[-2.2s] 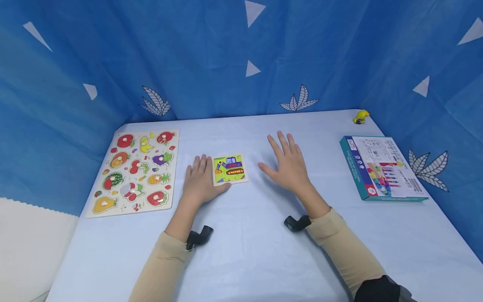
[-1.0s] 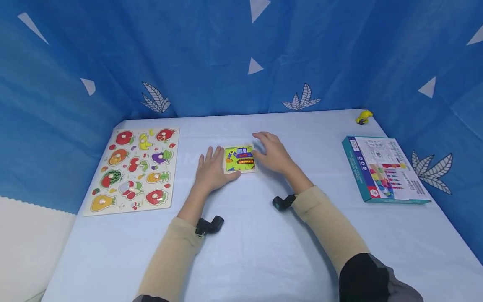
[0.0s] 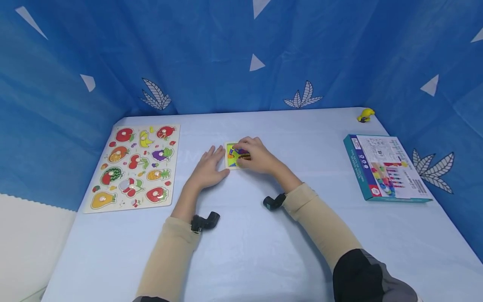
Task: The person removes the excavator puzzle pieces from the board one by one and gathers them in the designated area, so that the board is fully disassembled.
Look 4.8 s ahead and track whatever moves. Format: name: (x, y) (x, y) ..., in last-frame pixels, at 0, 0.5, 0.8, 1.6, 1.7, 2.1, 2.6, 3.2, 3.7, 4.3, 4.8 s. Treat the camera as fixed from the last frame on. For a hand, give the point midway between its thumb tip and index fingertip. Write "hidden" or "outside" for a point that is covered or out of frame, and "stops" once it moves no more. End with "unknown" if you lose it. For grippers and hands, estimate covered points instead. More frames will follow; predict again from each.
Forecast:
right hand: (234, 154) (231, 160) (231, 160) (232, 160) (232, 160) (232, 160) (231, 162) (230, 162) (230, 162) (229, 160) (229, 156)

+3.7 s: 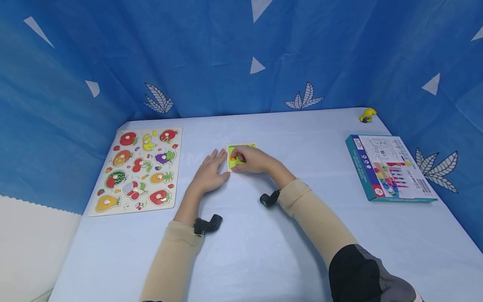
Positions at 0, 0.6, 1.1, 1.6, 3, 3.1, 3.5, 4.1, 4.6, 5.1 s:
lime puzzle piece with blue patch: (235, 163) (234, 161) (233, 158) (232, 159) (229, 161) (229, 161) (230, 160) (244, 155) (264, 162) (274, 174)
right hand: (231, 164) (231, 162) (231, 158) (230, 160) (230, 159) (230, 158) (231, 156) (245, 150) (264, 158) (275, 172)

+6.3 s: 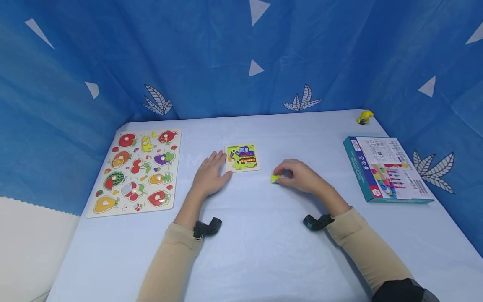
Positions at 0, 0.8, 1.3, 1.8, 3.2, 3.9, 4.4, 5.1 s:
lime puzzle piece with dark marks: (242, 165) (242, 165) (242, 165) (241, 165) (243, 159) (284, 168) (301, 175) (302, 177)
right hand: (275, 179) (257, 167) (241, 164) (241, 167) (244, 162) (286, 170) (303, 177) (305, 178)

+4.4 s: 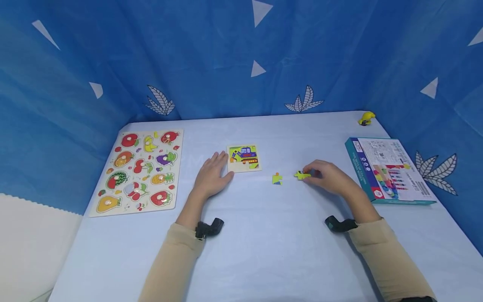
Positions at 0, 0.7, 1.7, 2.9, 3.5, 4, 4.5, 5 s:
right hand: (304, 177) (306, 179) (261, 165) (251, 165) stops

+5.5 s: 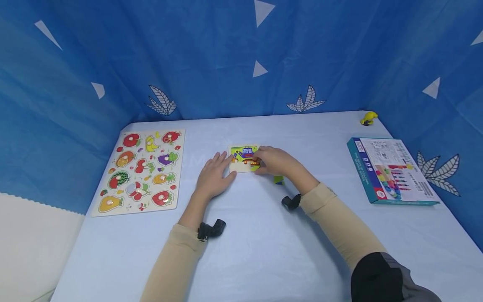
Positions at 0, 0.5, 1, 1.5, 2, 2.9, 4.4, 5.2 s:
lime puzzle piece with red track: (255, 164) (268, 162) (308, 162) (328, 174) (329, 174) hidden (328, 174) (328, 174)
right hand: (253, 168) (267, 165) (308, 166) (328, 177) (328, 177) (288, 157) (236, 158) (236, 158)

